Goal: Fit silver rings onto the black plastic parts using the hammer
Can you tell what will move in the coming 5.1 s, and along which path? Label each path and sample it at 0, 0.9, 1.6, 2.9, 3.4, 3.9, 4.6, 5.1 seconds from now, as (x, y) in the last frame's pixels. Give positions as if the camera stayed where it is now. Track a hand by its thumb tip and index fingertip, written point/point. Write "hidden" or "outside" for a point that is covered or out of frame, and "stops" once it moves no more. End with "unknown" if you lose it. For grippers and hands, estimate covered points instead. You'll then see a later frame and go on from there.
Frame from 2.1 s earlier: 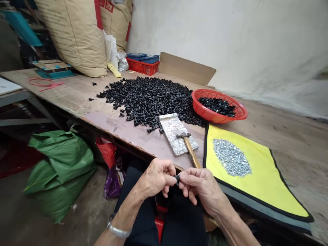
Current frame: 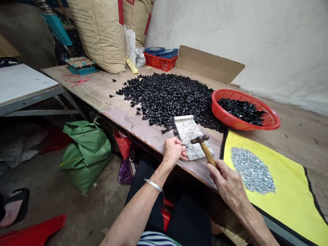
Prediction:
small black plastic part: (185, 147) (184, 147) (183, 147) (183, 173) hidden hidden hidden hidden
small black plastic part: hidden hidden hidden hidden hidden hidden (188, 168) (198, 177)
left hand: (185, 148)/(183, 144) (185, 150)/(182, 146) (187, 148)/(181, 146) (183, 175)/(180, 174) (164, 151)/(164, 152) (165, 135)/(165, 135) (188, 162)/(187, 168) (197, 176)/(193, 175)
right hand: (207, 164)/(209, 169) (209, 164)/(208, 158) (203, 162)/(205, 160) (182, 174)/(185, 177) (223, 134)/(226, 135) (204, 165)/(203, 168) (193, 165)/(190, 169) (215, 171)/(211, 169)

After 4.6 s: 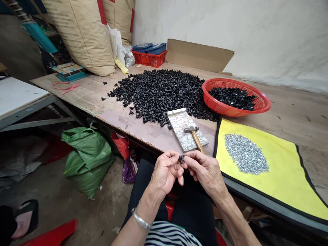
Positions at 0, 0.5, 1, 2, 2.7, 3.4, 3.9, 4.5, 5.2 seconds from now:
wooden-handled hammer: (199, 146) (199, 146) (199, 146) (199, 146) (199, 146) (200, 154) (204, 160) (205, 151) (212, 151)
small black plastic part: (181, 159) (191, 166) (183, 161) (190, 165) (187, 165) (178, 150) (178, 140) stops
left hand: (180, 153)/(180, 159) (190, 165)/(187, 165) (187, 162)/(181, 161) (194, 165)/(189, 165) (190, 167)/(188, 166) (181, 149)/(177, 148) (179, 141)/(176, 139) (180, 144)/(177, 141) (180, 144)/(176, 140)
right hand: (186, 156)/(184, 160) (208, 158)/(205, 158) (238, 151)/(237, 155) (193, 163)/(194, 161) (190, 163)/(192, 164) (199, 150)/(202, 149) (197, 153)/(197, 156) (204, 158)/(204, 154) (207, 158)/(208, 146)

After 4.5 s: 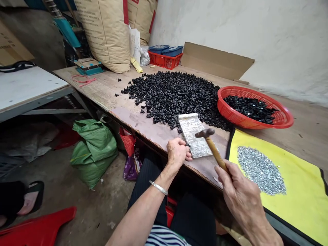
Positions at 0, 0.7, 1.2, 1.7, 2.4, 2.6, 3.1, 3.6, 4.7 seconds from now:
wooden-handled hammer: (219, 161) (229, 162) (214, 163) (211, 161) (210, 157) (214, 165) stops
small black plastic part: (188, 146) (188, 145) (189, 147) (189, 147) (186, 153) (189, 161) (195, 168) (194, 169) hidden
left hand: (189, 149)/(187, 146) (190, 149)/(186, 144) (189, 150)/(185, 144) (188, 150)/(186, 144) (189, 158)/(183, 151) (190, 165)/(185, 158) (193, 170)/(192, 163) (196, 173)/(191, 168) (176, 129)/(173, 125)
right hand: (217, 168)/(215, 163) (221, 168)/(223, 156) (215, 169)/(216, 160) (210, 170)/(210, 160) (210, 158)/(208, 157) (207, 162)/(203, 162) (196, 177)/(196, 171) (194, 174)/(193, 175) (214, 165)/(212, 168)

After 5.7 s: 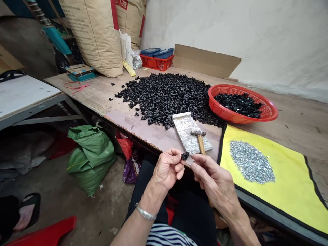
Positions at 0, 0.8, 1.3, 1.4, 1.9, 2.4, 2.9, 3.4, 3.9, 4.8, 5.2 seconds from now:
small black plastic part: (185, 156) (192, 170) (188, 166) (187, 165) (196, 168) (202, 169) (201, 173) (194, 172) (190, 175) (189, 168) (187, 168)
left hand: (183, 155)/(181, 156) (195, 171)/(192, 169) (191, 168)/(187, 165) (190, 168)/(186, 165) (199, 170)/(194, 167) (207, 172)/(200, 169) (206, 174)/(200, 172) (200, 175)/(195, 174) (196, 175)/(192, 174) (192, 170)/(189, 168) (191, 171)/(189, 170)
right hand: (194, 164)/(191, 158) (195, 169)/(195, 178) (251, 162)/(248, 166) (251, 164)/(249, 168) (257, 164)/(257, 167) (272, 168)/(268, 169) (206, 171)/(204, 172) (198, 170)/(199, 167) (194, 174)/(198, 172) (195, 165)/(193, 164) (190, 167)/(192, 167)

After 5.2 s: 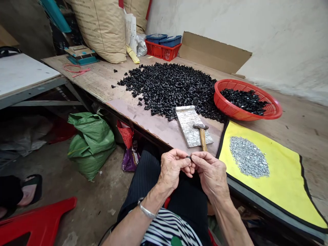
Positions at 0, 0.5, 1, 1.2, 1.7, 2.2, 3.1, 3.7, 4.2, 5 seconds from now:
wooden-handled hammer: (204, 146) (204, 146) (203, 154) (211, 158) (208, 153) (207, 150) (203, 152) (202, 152) (208, 149) (212, 146)
small black plastic part: (189, 157) (187, 155) (185, 139) (185, 137) (184, 136) (184, 137) (184, 137) (184, 137) (186, 142) (190, 156)
left hand: (193, 160)/(190, 159) (189, 156)/(185, 154) (188, 139)/(182, 138) (189, 137)/(183, 135) (188, 137)/(183, 136) (186, 139)/(183, 136) (186, 140)/(183, 137) (185, 141)/(184, 137) (186, 146)/(183, 143) (192, 157)/(187, 156)
right hand: (192, 156)/(193, 157) (202, 152)/(199, 150) (199, 152)/(204, 151) (204, 154)/(202, 151) (207, 156)/(205, 155) (206, 158)/(205, 149) (207, 159)/(206, 151) (206, 159)/(207, 148) (203, 146)/(201, 141) (193, 162)/(193, 156)

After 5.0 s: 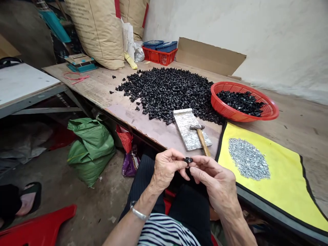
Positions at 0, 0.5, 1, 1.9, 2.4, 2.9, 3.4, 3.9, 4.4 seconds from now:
small black plastic part: hidden hidden hidden (170, 128) (184, 141) (183, 146) (182, 151) (200, 164) (198, 166)
left hand: (190, 162)/(185, 161) (189, 163)/(184, 161) (190, 164)/(187, 162) (171, 128)/(168, 128) (182, 139)/(177, 140) (183, 134)/(182, 135) (185, 154)/(186, 156) (203, 168)/(203, 165) (201, 168)/(199, 165)
right hand: (191, 167)/(192, 160) (191, 161)/(190, 160) (247, 110)/(239, 116) (244, 153)/(241, 155) (249, 156)/(248, 157) (217, 162)/(214, 164) (203, 168)/(203, 172) (208, 165)/(206, 167) (204, 166)/(204, 167)

